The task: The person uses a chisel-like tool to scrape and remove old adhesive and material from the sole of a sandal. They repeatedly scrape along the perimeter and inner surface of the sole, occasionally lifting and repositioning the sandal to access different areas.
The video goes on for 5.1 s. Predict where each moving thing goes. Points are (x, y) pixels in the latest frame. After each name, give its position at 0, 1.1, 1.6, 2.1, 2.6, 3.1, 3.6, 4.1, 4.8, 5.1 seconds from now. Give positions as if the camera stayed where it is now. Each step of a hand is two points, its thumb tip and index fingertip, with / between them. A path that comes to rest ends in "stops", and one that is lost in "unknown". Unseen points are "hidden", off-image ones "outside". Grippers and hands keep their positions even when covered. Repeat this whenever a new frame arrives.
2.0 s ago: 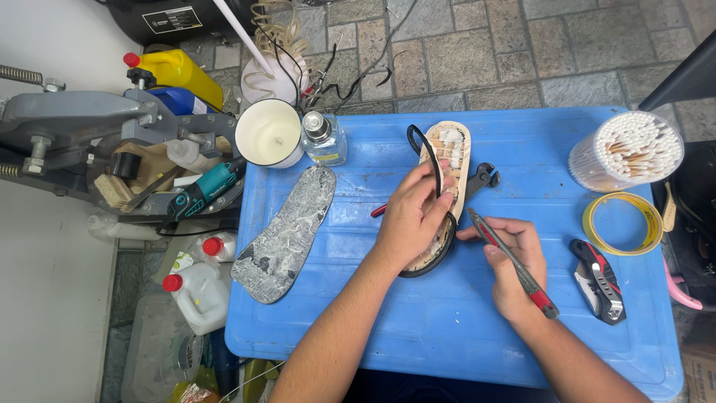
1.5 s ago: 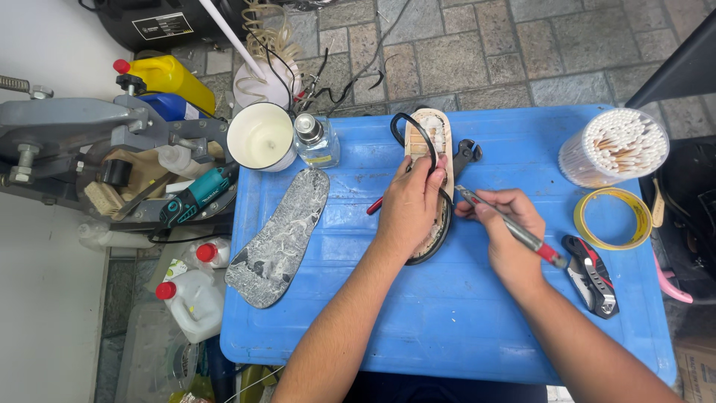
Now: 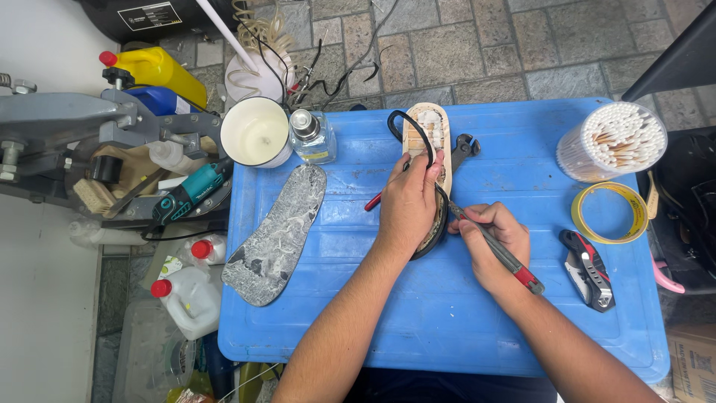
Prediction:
slim gray and red utility knife: (496, 247) (491, 275) (496, 280) (512, 220) (513, 216) (506, 221) (505, 241) (500, 267) (522, 244) (514, 208)
right hand: (465, 221)/(468, 220) (458, 246)/(463, 248) (464, 253)/(467, 253) (467, 199)/(473, 195) (470, 194)/(469, 202) (463, 198)/(462, 198) (461, 214)/(464, 218) (455, 239)/(460, 243) (481, 217)/(481, 215) (470, 191)/(467, 190)

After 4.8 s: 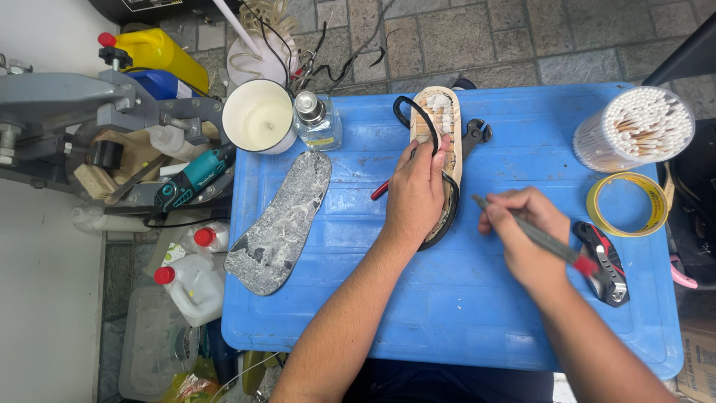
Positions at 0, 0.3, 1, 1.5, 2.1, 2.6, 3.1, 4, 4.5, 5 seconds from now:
beige sandal sole with peeling black edging: (437, 166) (439, 164) (439, 165) (435, 163) (438, 164) (439, 163) (441, 163) (439, 162) (414, 161) (416, 166)
slim gray and red utility knife: (537, 235) (529, 198) (525, 224) (513, 257) (528, 201) (524, 211) (517, 257) (516, 266) (541, 266) (469, 225)
left hand: (443, 151)/(446, 138) (440, 152)/(442, 144) (443, 150)/(445, 141) (437, 148)/(441, 140) (443, 149)/(446, 143) (442, 149)/(445, 142) (433, 148)/(437, 138) (471, 200)/(439, 181) (403, 175)/(404, 164) (407, 194)/(405, 181)
right hand: (493, 208)/(493, 205) (482, 180)/(479, 179) (475, 201)/(477, 204) (466, 228)/(468, 228) (481, 179)/(481, 180) (471, 190)/(471, 192) (470, 226)/(471, 230) (469, 232)/(475, 233) (508, 236)/(519, 225) (424, 209)/(459, 196)

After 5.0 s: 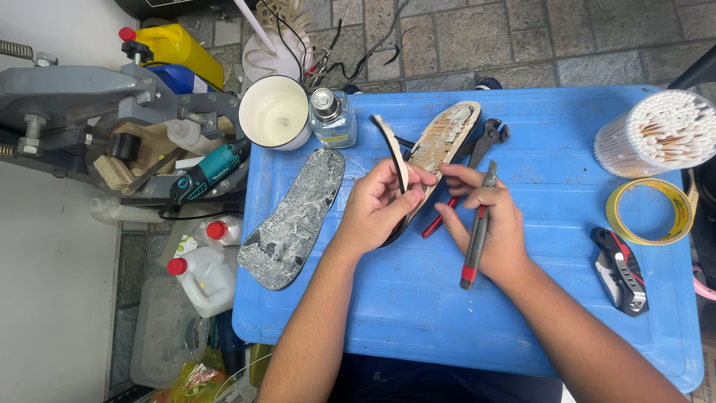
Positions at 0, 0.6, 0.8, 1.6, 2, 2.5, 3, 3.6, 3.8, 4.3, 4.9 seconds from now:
beige sandal sole with peeling black edging: (428, 166) (418, 168) (418, 168) (439, 145) (438, 143) (454, 149) stops
slim gray and red utility knife: (480, 226) (458, 235) (466, 232) (489, 236) (493, 242) (559, 243) (534, 250) (537, 248) (531, 255) (528, 261) (523, 270)
left hand: (418, 193)/(417, 180) (400, 193)/(400, 181) (399, 194)/(401, 182) (402, 129)/(412, 120) (472, 158)/(449, 174) (476, 171)/(458, 175) (477, 163)/(466, 169) (480, 157)/(467, 168) stops
right hand: (435, 209)/(471, 197) (418, 218)/(444, 216) (422, 212)/(453, 205) (439, 225)/(481, 205) (453, 224)/(484, 211) (526, 207)/(552, 188) (501, 220)/(514, 203) (502, 215)/(507, 213) (498, 219)/(504, 217) (498, 224)/(506, 223) (496, 231)/(503, 233)

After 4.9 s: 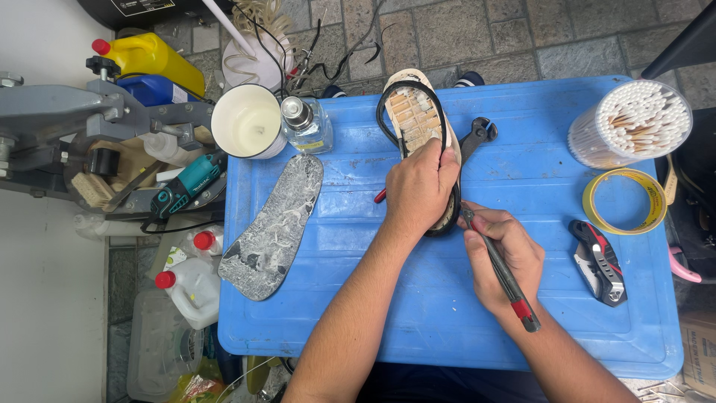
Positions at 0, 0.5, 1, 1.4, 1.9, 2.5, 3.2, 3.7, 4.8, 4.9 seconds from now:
slim gray and red utility knife: (499, 266) (498, 273) (521, 247) (512, 241) (502, 253) (502, 264) (516, 265) (511, 242) (496, 274) (496, 276)
right hand: (471, 229)/(478, 231) (469, 235)/(478, 239) (487, 216)/(492, 208) (476, 211)/(483, 204) (471, 220)/(482, 218) (473, 231)/(480, 230) (484, 233)/(495, 224) (475, 214)/(482, 203) (465, 242)/(473, 240) (466, 244)/(473, 240)

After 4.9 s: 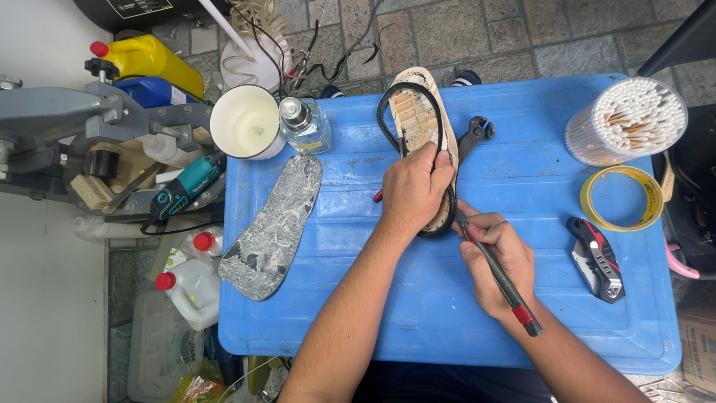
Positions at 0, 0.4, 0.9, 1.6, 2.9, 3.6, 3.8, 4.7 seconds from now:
slim gray and red utility knife: (497, 273) (482, 298) (524, 259) (497, 257) (491, 284) (516, 237) (514, 236) (498, 275)
left hand: (447, 154)/(438, 167) (432, 139)/(428, 155) (444, 150)/(435, 163) (448, 154)/(438, 166) (447, 152)/(439, 167) (447, 154)/(436, 166) stops
right hand: (466, 242)/(474, 237) (450, 268)/(457, 266) (487, 232)/(498, 218) (467, 221)/(477, 219) (461, 246)/(471, 246) (479, 209)/(486, 201) (475, 209)/(481, 201) (466, 238)/(474, 237)

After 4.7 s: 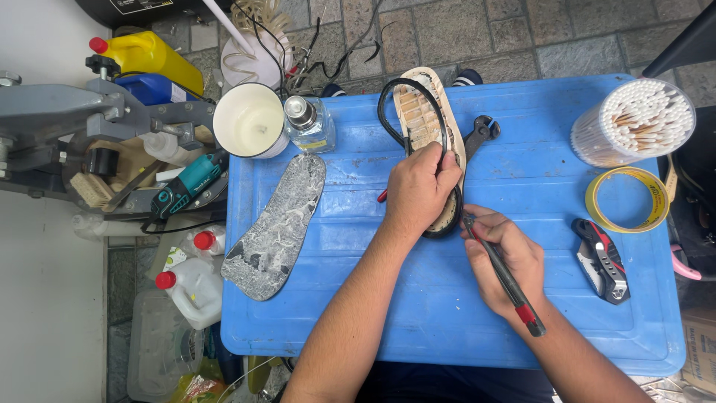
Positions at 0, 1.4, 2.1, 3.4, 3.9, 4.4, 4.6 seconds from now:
beige sandal sole with peeling black edging: (433, 150) (437, 150) (436, 149) (424, 143) stops
slim gray and red utility knife: (502, 274) (528, 223) (515, 266) (497, 253) (497, 235) (492, 228) (489, 228)
left hand: (454, 156)/(441, 167) (447, 162)/(451, 148) (449, 157)/(452, 149) (460, 143)/(462, 125) (458, 148)/(445, 143) (455, 148)/(450, 135) (454, 148)/(450, 134)
right hand: (470, 237)/(479, 236) (484, 204)/(483, 195) (478, 231)/(486, 231) (513, 237)/(496, 228) (480, 203)/(471, 197) (472, 196)/(461, 197) (467, 195)/(455, 197)

